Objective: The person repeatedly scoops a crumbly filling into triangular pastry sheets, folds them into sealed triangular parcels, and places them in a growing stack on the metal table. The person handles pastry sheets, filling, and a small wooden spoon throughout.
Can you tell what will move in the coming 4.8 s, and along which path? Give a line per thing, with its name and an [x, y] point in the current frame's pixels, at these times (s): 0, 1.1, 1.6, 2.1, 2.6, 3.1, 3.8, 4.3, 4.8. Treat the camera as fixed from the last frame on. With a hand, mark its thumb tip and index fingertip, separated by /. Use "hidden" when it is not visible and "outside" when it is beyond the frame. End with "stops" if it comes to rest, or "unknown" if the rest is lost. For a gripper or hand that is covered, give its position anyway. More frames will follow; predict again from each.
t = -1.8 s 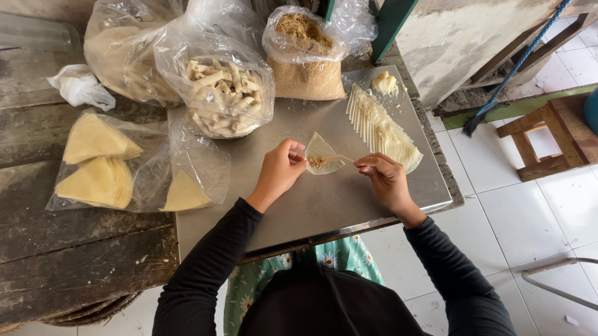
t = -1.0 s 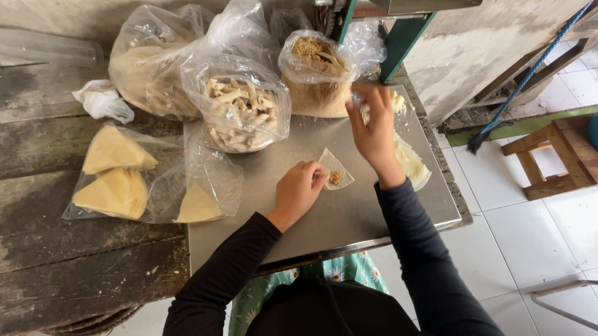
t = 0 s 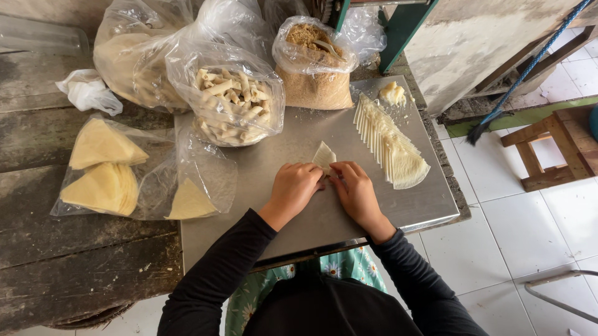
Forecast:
triangular pastry sheet: [324, 161] [325, 160] [324, 157] [323, 157] [323, 160] [322, 159] [324, 165] [328, 147] [263, 72]
left hand: [322, 186]/[318, 179] [321, 173]/[317, 170] [322, 167]/[316, 168] [322, 174]/[313, 171] [322, 166]/[315, 163] [317, 160]/[312, 157] [318, 167]/[313, 161] [329, 150]/[320, 148] [263, 77]/[246, 79]
right hand: [334, 177]/[334, 164] [328, 183]/[327, 171] [328, 170]/[328, 167] [331, 168]/[330, 165] [327, 161]/[330, 157] [326, 159]/[330, 154] [329, 164]/[332, 157] [329, 115]/[332, 115] [432, 140]/[417, 142]

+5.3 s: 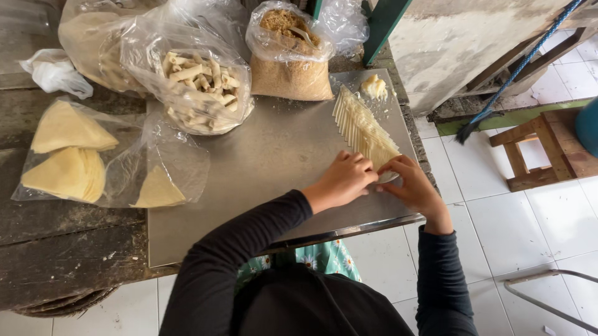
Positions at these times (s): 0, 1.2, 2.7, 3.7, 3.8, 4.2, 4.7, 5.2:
small wooden spoon: [302, 35] [302, 35] [317, 22] [336, 31] [339, 57] [317, 150] [315, 168] [330, 128]
triangular pastry sheet: [386, 168] [390, 133] [300, 158] stops
left hand: [371, 191]/[374, 180] [360, 184]/[366, 176] [283, 155]/[281, 156] [284, 160]/[282, 154] stops
right hand: [376, 188]/[379, 171] [405, 120]/[406, 118] [340, 3]/[328, 9] [371, 24]/[357, 27] [374, 53]/[361, 56] [341, 144]/[331, 145] [334, 179]/[325, 173] [358, 139]/[352, 136]

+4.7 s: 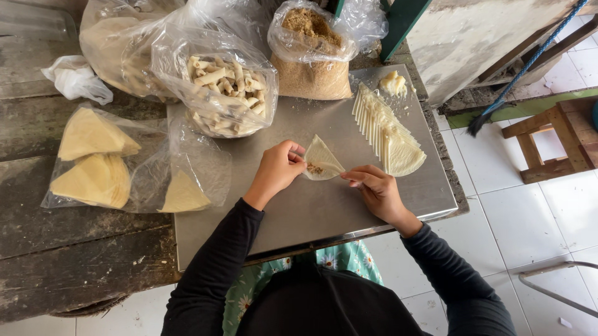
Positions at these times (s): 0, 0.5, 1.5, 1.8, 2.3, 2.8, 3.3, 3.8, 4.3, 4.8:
small wooden spoon: [335, 169] [351, 129] [343, 108] [337, 160] [359, 67] [332, 34] stops
triangular pastry sheet: [321, 161] [320, 161] [321, 162] [322, 162] [321, 161] [321, 159] [322, 159] [317, 153] stops
left hand: [305, 163]/[302, 152] [307, 162]/[302, 152] [305, 170]/[302, 149] [306, 169]/[303, 148] [303, 161]/[303, 148] [312, 163]/[308, 149] [313, 162]/[308, 148] [311, 161]/[308, 148] [311, 174]/[312, 166] [310, 158]/[307, 154]
right hand: [355, 181]/[346, 175] [381, 141]/[375, 138] [382, 99]/[370, 102] [365, 165]/[357, 160] [386, 86]/[378, 90] [337, 130]/[340, 123] [340, 166]/[344, 165] [321, 175]/[321, 162] [320, 177]/[317, 164] [317, 159]/[320, 155]

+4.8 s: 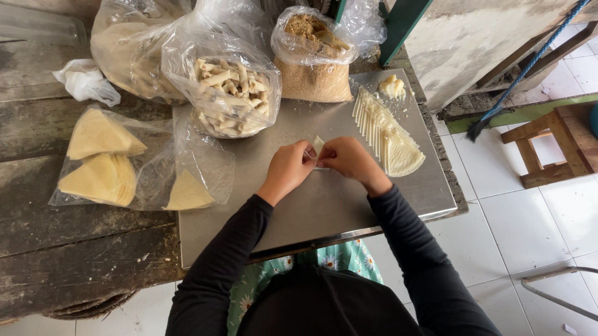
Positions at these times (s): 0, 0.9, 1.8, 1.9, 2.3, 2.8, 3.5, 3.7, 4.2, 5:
triangular pastry sheet: [319, 154] [319, 155] [320, 159] [321, 164] [319, 154] [331, 143] hidden hidden hidden hidden
triangular pastry sheet: hidden hidden hidden hidden hidden hidden [401, 160] [397, 160] [410, 135] [324, 156]
left hand: [314, 160]/[311, 156] [319, 160]/[313, 160] [315, 159]/[311, 159] [316, 164]/[309, 163] [308, 137]/[303, 125] [331, 145]/[319, 138] [384, 178]/[384, 171] [387, 174]/[384, 170] [390, 177]/[392, 166] [302, 168]/[290, 158]
right hand: [321, 162]/[323, 158] [324, 159]/[326, 155] [325, 159]/[327, 155] [325, 164]/[329, 158] [317, 138]/[324, 123] [363, 141]/[361, 135] [398, 173]/[399, 170] [397, 178]/[396, 169] [426, 120]/[425, 119] [334, 135]/[337, 126]

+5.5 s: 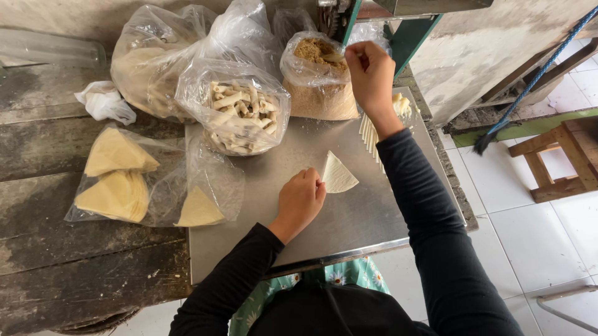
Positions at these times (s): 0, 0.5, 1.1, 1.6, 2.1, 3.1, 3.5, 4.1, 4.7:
small wooden spoon: [340, 58] [342, 48] [363, 53] [346, 63] [357, 59] [361, 59] [353, 157] [341, 181] [348, 187]
left hand: [323, 184]/[316, 184] [321, 178]/[318, 167] [329, 91]/[331, 84] [329, 169]/[318, 161] [327, 185]/[319, 178] [317, 181]/[312, 164] stops
right hand: [348, 51]/[349, 49] [358, 44]/[351, 45] [383, 38]/[374, 45] [368, 48]/[356, 55] [393, 51]/[377, 54] [401, 52]/[384, 55] [385, 149]/[370, 150] [364, 188]/[356, 182] [376, 210]/[359, 198]

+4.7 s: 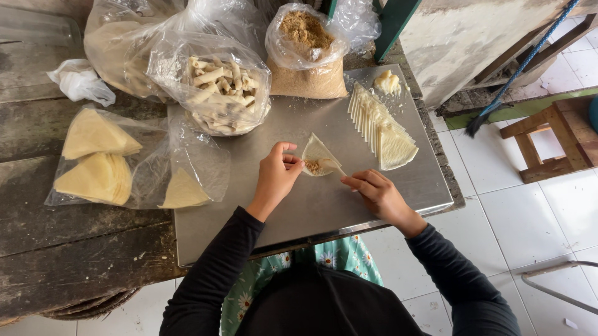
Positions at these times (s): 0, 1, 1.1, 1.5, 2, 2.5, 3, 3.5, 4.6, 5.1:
small wooden spoon: [335, 167] [319, 35] stops
left hand: [302, 162]/[294, 147] [309, 165]/[304, 155] [310, 165]/[306, 157] [313, 164]/[309, 162] [310, 167]/[309, 164] [308, 171]/[312, 164] [308, 162]/[305, 163] [308, 160]/[304, 158] [311, 169]/[301, 168] [310, 170]/[306, 168]
right hand: [362, 190]/[344, 178] [330, 121]/[334, 111] [334, 144]/[337, 137] [337, 164]/[341, 161] [323, 170]/[321, 160] [317, 175]/[314, 162] [316, 168]/[314, 164] [314, 162]/[319, 158] [314, 164]/[319, 162] [317, 169]/[322, 162]

